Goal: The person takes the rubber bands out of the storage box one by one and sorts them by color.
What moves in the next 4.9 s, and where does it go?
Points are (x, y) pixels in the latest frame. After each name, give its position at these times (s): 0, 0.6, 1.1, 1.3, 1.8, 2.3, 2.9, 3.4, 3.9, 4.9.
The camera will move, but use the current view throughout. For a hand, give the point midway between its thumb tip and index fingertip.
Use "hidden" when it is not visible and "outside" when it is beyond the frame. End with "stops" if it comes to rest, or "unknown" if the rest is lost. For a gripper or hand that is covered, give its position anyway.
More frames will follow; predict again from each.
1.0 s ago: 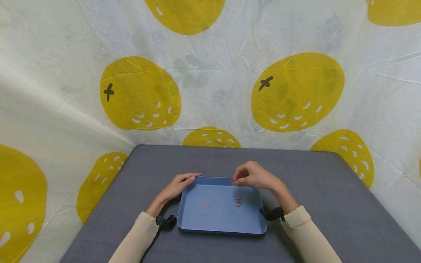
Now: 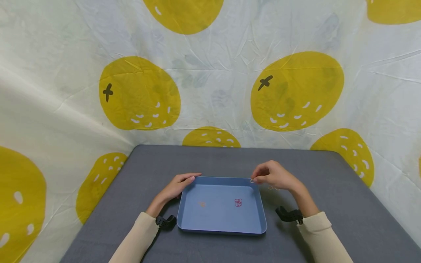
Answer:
yellow rubber band: (252, 181) (262, 180) (271, 181) (275, 181) (280, 186) (283, 189) stops
right hand: (258, 182) (269, 182) (278, 182) (281, 182) (286, 186) (290, 191) stops

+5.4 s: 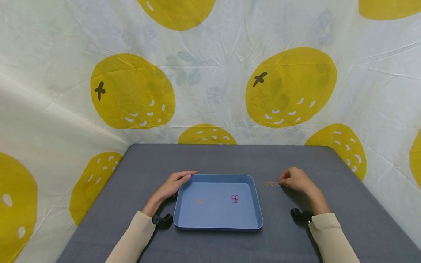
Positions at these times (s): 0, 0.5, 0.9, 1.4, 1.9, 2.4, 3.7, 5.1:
right hand: (285, 185) (286, 184) (281, 179) (273, 176) (263, 174) (250, 171) (207, 190) (203, 202)

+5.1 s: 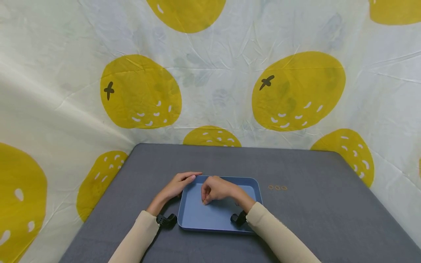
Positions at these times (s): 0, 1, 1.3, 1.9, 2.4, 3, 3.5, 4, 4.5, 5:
yellow rubber band: hidden (205, 200) (207, 195) (215, 190) (222, 185) (235, 182) (247, 180) (257, 180) (266, 180) (274, 181)
right hand: (207, 204) (209, 197) (212, 194) (219, 188) (226, 184) (240, 182) (251, 180) (263, 180) (271, 182) (280, 182)

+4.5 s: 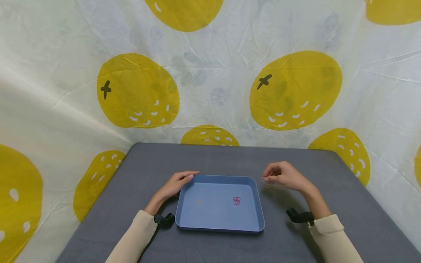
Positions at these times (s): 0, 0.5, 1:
yellow rubber band: (264, 179) (271, 180) (280, 181)
right hand: (269, 181) (278, 181) (286, 181)

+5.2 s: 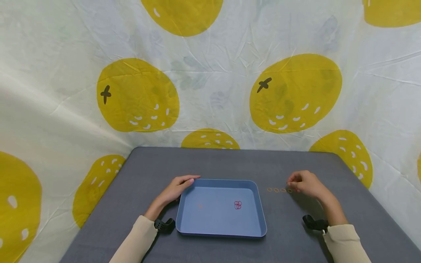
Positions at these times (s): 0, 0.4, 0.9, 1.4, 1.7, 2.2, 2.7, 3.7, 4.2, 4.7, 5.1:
right hand: (293, 187) (289, 185) (283, 184) (274, 183) (264, 181) (246, 180) (223, 188) (204, 201) (203, 205) stops

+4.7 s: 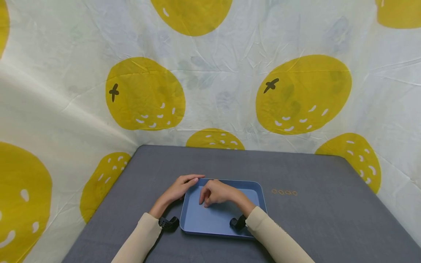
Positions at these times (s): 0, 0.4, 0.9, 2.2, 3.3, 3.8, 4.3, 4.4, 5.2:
yellow rubber band: (204, 207) (204, 207) (205, 205) (230, 186) (271, 180) (283, 182) (293, 186) (295, 187) (301, 193)
right hand: (207, 206) (208, 207) (208, 205) (234, 186) (276, 180) (290, 182) (299, 186) (300, 187) (306, 193)

